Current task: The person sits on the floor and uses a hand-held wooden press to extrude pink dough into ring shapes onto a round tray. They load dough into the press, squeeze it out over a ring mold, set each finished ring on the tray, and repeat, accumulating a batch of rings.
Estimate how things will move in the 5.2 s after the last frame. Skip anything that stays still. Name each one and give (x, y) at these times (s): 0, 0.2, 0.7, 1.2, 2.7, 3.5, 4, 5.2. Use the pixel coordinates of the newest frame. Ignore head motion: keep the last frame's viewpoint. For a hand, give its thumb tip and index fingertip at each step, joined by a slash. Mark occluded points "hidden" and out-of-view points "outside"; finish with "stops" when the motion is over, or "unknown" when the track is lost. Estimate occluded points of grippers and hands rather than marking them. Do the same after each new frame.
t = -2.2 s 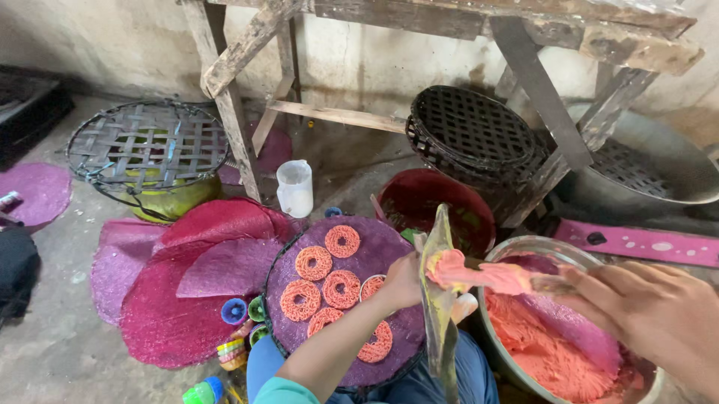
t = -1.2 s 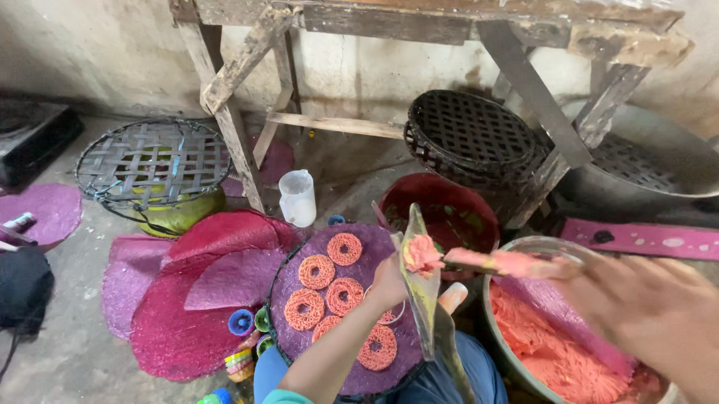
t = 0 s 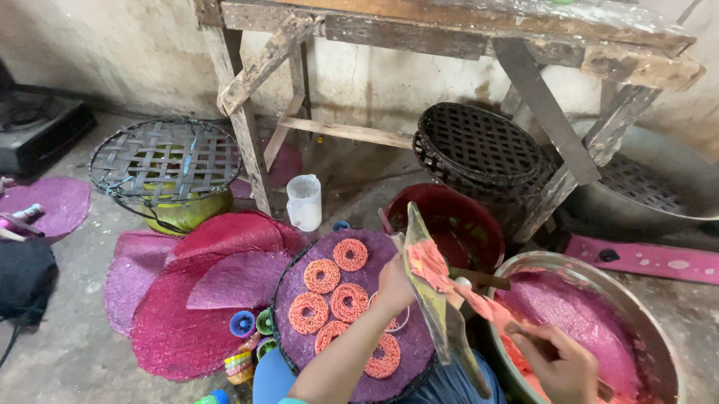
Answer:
wooden press half with metal dough barrel: (425, 275) (459, 292) (445, 287) (361, 249) (379, 269) (385, 275) (396, 293) (299, 338)
wooden press half with white plunger: (458, 325) (478, 341) (467, 341) (425, 308) (435, 260) (407, 263) (416, 277) (261, 316)
thin wooden spatula with pink dough: (519, 334) (521, 302) (516, 308) hidden (556, 399) stops
left hand: (438, 272)/(425, 255) (465, 287)/(458, 267) (465, 288)/(446, 267) (393, 268)/(387, 241) (329, 225)/(371, 191) (311, 191)/(340, 187) (324, 209)/(350, 209) (286, 283)/(292, 273)
right hand: (519, 335)/(525, 325) (515, 302)/(529, 299) (499, 301)/(510, 295) (541, 354)/(554, 333) (469, 306)/(429, 287) (443, 298)/(440, 300) (458, 315)/(453, 328) (402, 295)/(410, 298)

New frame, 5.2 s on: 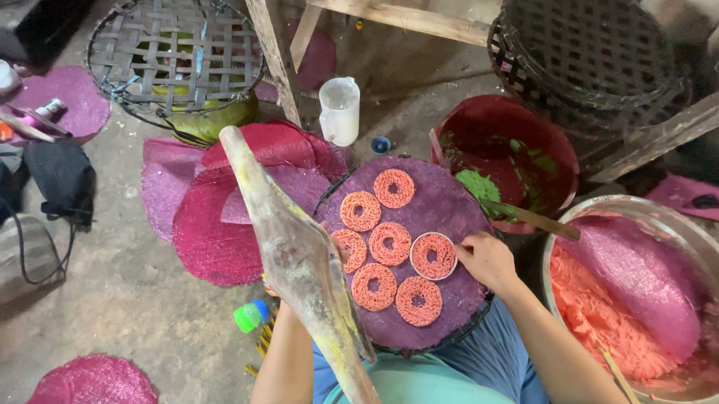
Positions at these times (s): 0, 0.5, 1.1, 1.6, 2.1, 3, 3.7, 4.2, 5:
wooden press half with metal dough barrel: (335, 286) (325, 282) (324, 280) (327, 287) (342, 296) (459, 274) (434, 256) (450, 258) (386, 242)
wooden press half with white plunger: (294, 260) (280, 259) (282, 261) (284, 268) (303, 273) (504, 268) (457, 243) (474, 255) (406, 235)
white ring mold: (434, 256) (438, 210) (436, 263) (436, 263) (436, 263) (436, 263) (436, 263) (436, 263) (442, 268)
round woven tray with purple liner: (404, 254) (404, 254) (401, 253) (403, 255) (401, 263) (392, 263) stops
left hand: (320, 228)/(327, 212) (311, 234)/(321, 219) (297, 241)/(320, 231) (306, 245)/(321, 229) (321, 254)/(330, 232) (370, 143)/(441, 125) (346, 135)/(385, 133) (371, 155)/(404, 163) (419, 239)/(414, 218)
right hand: (452, 245)/(460, 248) (456, 200)/(464, 199) (478, 258)/(461, 226) (486, 233)/(494, 206) (473, 309)/(469, 308) (544, 287)/(490, 308) (487, 255)/(475, 288) (510, 275)/(517, 310) (450, 262)/(446, 245)

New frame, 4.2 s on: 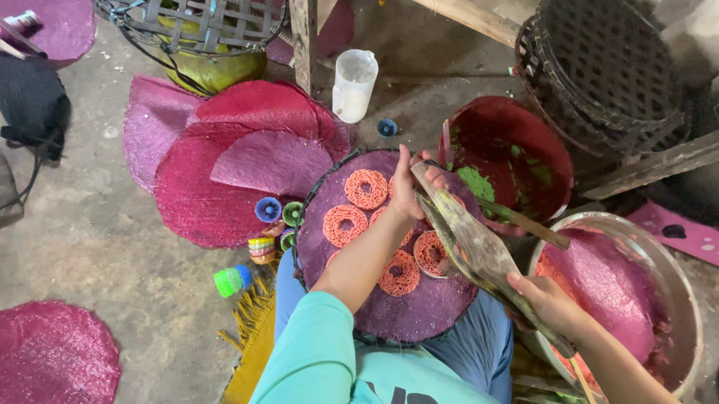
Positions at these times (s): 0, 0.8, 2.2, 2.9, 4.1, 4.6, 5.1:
wooden press half with metal dough barrel: (458, 247) (397, 222) (371, 248) (470, 301) (470, 278) (486, 265) (500, 259)
wooden press half with white plunger: (483, 247) (419, 218) (401, 262) (492, 295) (493, 286) (510, 277) (526, 272)
white ring mold: (436, 254) (445, 257) (446, 304) (439, 304) stops
left hand: (399, 130)/(431, 145) (431, 224)/(429, 202) (403, 270)/(393, 232) (396, 184)/(435, 184) (462, 240)/(472, 255) (453, 301)/(446, 278) (447, 277)/(464, 251)
right hand: (510, 271)/(509, 306) (461, 250)/(456, 234) (489, 327)/(462, 292) (522, 314)/(509, 346) (526, 335)/(505, 330) (538, 331)/(513, 328) (552, 325)/(525, 331)

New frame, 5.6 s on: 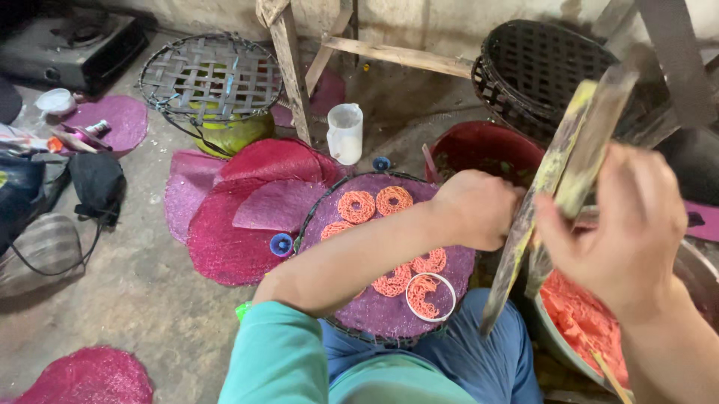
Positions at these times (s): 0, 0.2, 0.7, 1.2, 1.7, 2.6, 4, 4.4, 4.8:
wooden press half with metal dough barrel: (532, 208) (484, 288) (428, 259) (460, 254) (349, 225) (356, 237) (443, 243) (470, 244) (461, 240)
wooden press half with white plunger: (579, 174) (566, 291) (646, 290) (648, 268) (440, 256) (432, 269) (516, 280) (537, 281) (523, 273)
thin wooden spatula with pink dough: (609, 376) (609, 376) (609, 376) (609, 376) (609, 376) (609, 376) (680, 336) (616, 295) (614, 335)
left hand: (497, 232)/(498, 221) (448, 290)/(452, 283) (430, 272)/(447, 233) (463, 268)/(485, 224) (387, 248)/(381, 231) (392, 263)/(385, 249) (469, 282)/(482, 250) (489, 272)/(504, 250) (483, 249)/(491, 242)
right hand: (543, 205)/(579, 179) (500, 304)/(525, 268) (619, 261)/(662, 262) (660, 276)/(708, 277) (519, 279)/(532, 255) (461, 324)/(469, 277) (660, 335)/(647, 334) (583, 295)/(584, 300) (584, 316)/(585, 320)

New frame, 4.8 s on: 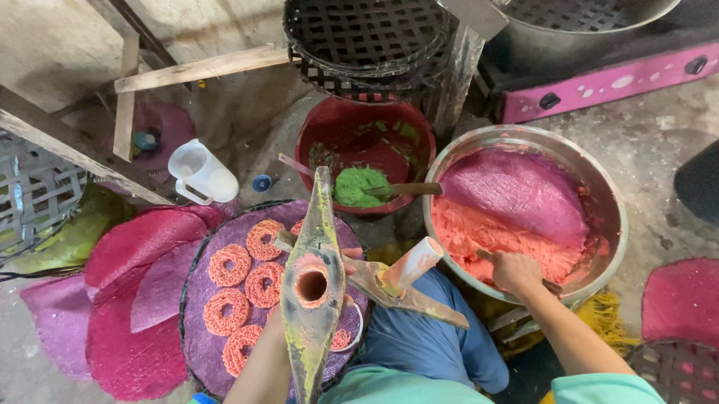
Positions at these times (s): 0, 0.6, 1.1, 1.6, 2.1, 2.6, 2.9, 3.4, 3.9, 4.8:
wooden press half with metal dough barrel: (312, 285) (320, 256) (398, 283) (356, 246) (403, 258) (405, 245) (345, 241) (363, 248) (254, 241) (271, 321)
wooden press half with white plunger: (388, 285) (358, 289) (392, 313) (385, 293) (394, 292) (397, 274) (383, 286) (389, 286) (341, 277) (316, 300)
thin wooden spatula with pink dough: (511, 269) (544, 257) (518, 236) (494, 258) (517, 252) (464, 228) (457, 271) (430, 269) (427, 293) (423, 338)
left hand: (337, 284)/(346, 267) (342, 275)/(337, 246) (396, 297)/(403, 258) (371, 254)/(367, 228) (408, 273)/(396, 239) (404, 255)/(393, 226) (357, 243)/(356, 225) (368, 252)/(355, 232) (314, 251)/(305, 219) (292, 340)/(283, 314)
right hand: (488, 255)/(491, 256) (566, 265)/(558, 264) (536, 247)/(509, 210) (532, 277)/(525, 230) (464, 273)/(478, 246) (488, 247)/(486, 232) (472, 275)/(472, 262) (437, 273)/(443, 262) (505, 256)/(518, 234) (342, 354)/(328, 301)

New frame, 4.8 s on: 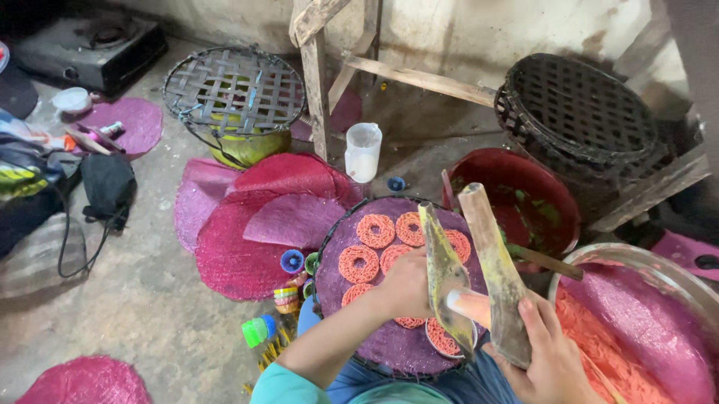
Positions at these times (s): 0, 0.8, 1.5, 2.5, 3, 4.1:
wooden press half with metal dough barrel: (447, 286) (534, 295) (561, 306) (480, 323) (470, 299) (438, 285)
wooden press half with white plunger: (502, 292) (598, 301) (614, 326) (544, 325) (501, 296) (463, 294)
left hand: (452, 312)/(462, 287) (343, 219)/(340, 210) (351, 220)/(347, 215) (427, 195)/(509, 169) (412, 185)/(450, 183) (373, 179)/(419, 175)
right hand: (490, 350)/(532, 296) (530, 308)/(515, 316) (577, 388)/(553, 322) (593, 398)/(501, 337) (522, 326)/(498, 332) (503, 359)/(482, 336)

